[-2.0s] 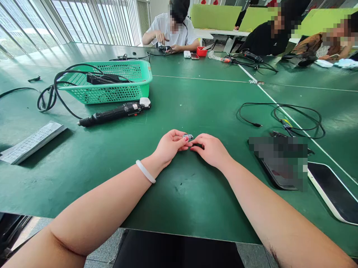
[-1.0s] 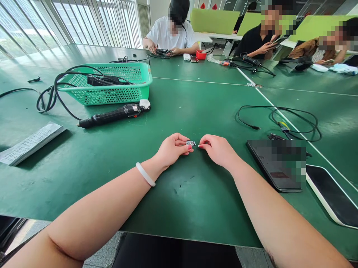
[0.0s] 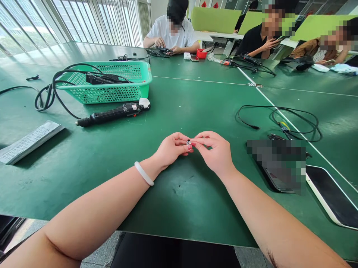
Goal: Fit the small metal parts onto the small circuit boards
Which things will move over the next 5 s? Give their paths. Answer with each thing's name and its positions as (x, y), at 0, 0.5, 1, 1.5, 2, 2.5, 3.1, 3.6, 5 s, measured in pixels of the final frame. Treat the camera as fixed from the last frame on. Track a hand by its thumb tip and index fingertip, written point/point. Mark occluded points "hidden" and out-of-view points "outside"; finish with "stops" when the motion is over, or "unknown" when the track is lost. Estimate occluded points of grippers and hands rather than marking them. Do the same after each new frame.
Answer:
right hand: (194, 142)/(189, 142) (195, 141)/(190, 139) (201, 149)/(199, 146) (199, 141)/(196, 143) (198, 141)/(194, 145) (195, 142)/(194, 143) (197, 142)/(192, 143) stops

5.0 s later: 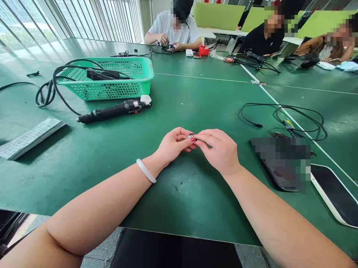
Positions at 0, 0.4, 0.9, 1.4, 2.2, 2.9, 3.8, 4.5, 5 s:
small circuit board: (191, 137) (192, 137) (193, 139) (191, 137) (190, 131) (189, 130) (113, 151) (112, 155) (101, 151)
left hand: (197, 138)/(192, 137) (197, 137)/(192, 137) (195, 136)/(192, 136) (192, 140)/(189, 136) (189, 135)/(189, 130) (195, 132)/(192, 130) (116, 154)/(118, 150) (112, 158)/(117, 153) (110, 153)/(111, 148)
right hand: (199, 139)/(193, 138) (199, 139)/(193, 138) (199, 139)/(193, 137) (195, 139)/(192, 135) (194, 133)/(193, 130) (193, 134)/(192, 133) (194, 134)/(195, 133) (196, 133)/(196, 134) (198, 133)/(197, 136)

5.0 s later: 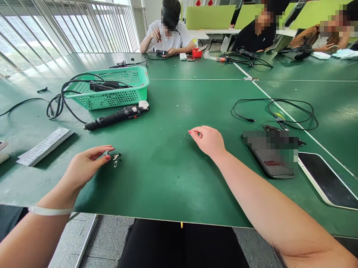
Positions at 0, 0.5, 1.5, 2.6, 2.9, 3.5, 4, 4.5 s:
small circuit board: (106, 153) (183, 133) (186, 134) (190, 135) (189, 134) (188, 133) (178, 129) (183, 132)
left hand: (114, 155)/(115, 150) (185, 134)/(186, 132) (186, 137)/(190, 128) (195, 142)/(195, 127) (193, 139)/(194, 128) (192, 138)/(195, 129) (176, 128)/(178, 124) (182, 133)/(185, 129)
right hand: (191, 131)/(191, 135) (195, 135)/(190, 136) (195, 130)/(192, 129) (190, 133)/(193, 134) (190, 133)/(191, 133) (192, 132)/(190, 135) (188, 140)/(184, 137) (193, 134)/(188, 136)

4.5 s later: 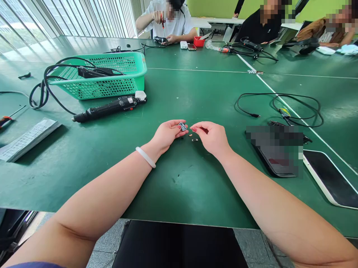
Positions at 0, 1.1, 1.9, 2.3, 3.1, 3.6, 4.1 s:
small circuit board: (183, 127) (190, 128) (184, 126) (189, 129) (190, 131) (177, 123) (181, 124)
left hand: (182, 127)/(186, 123) (191, 130)/(188, 125) (182, 125)/(186, 122) (187, 130)/(193, 127) (187, 131)/(192, 129) (175, 123)/(177, 120) (179, 123)/(179, 120)
right hand: (195, 128)/(189, 130) (198, 126)/(188, 125) (191, 130)/(190, 135) (199, 123)/(197, 129) (195, 126)/(192, 129) (185, 138)/(183, 136) (194, 128)/(189, 129)

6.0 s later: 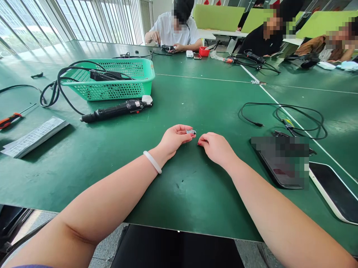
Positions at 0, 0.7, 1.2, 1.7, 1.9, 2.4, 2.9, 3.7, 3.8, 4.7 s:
small silver metal bracket: (198, 145) (200, 140) (198, 141) (200, 138) (198, 136) hidden hidden hidden hidden hidden
left hand: (194, 136)/(191, 130) (193, 134)/(190, 130) (196, 140)/(195, 132) (196, 142)/(194, 134) (196, 143)/(195, 135) (198, 145)/(196, 136) (196, 143)/(194, 135) (194, 134)/(194, 126) stops
right hand: (202, 141)/(199, 145) (203, 141)/(199, 139) (203, 139)/(202, 143) (205, 137)/(204, 141) (206, 134)/(203, 138) (200, 137)/(197, 141) (199, 140)/(194, 133) (197, 133)/(192, 129) stops

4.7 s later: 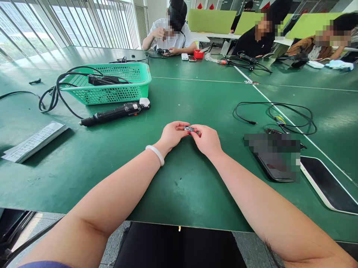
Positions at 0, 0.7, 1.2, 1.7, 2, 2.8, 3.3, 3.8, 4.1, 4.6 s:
small circuit board: (189, 130) (190, 131) (158, 141) (103, 155) (109, 155) (108, 154) (110, 154) (139, 144) (156, 139) (184, 130)
small silver metal bracket: hidden hidden hidden hidden hidden (115, 160) (113, 159) (160, 150) (187, 145) (187, 145)
left hand: (190, 133)/(190, 126) (190, 128)/(190, 126) (158, 138)/(158, 134) (108, 160)/(107, 152) (111, 156)/(111, 149) (112, 157)/(110, 152) (110, 155)/(112, 151) (153, 135)/(153, 134) (185, 123)/(187, 122) (185, 131)/(187, 125)
right hand: (192, 132)/(188, 129) (190, 133)/(188, 132) (193, 131)/(190, 130) (195, 131)/(190, 130) (196, 131)/(189, 130) (196, 131)/(190, 131) (196, 132)/(190, 131) (194, 134)/(188, 133) (196, 136)/(191, 132) (202, 144)/(196, 142)

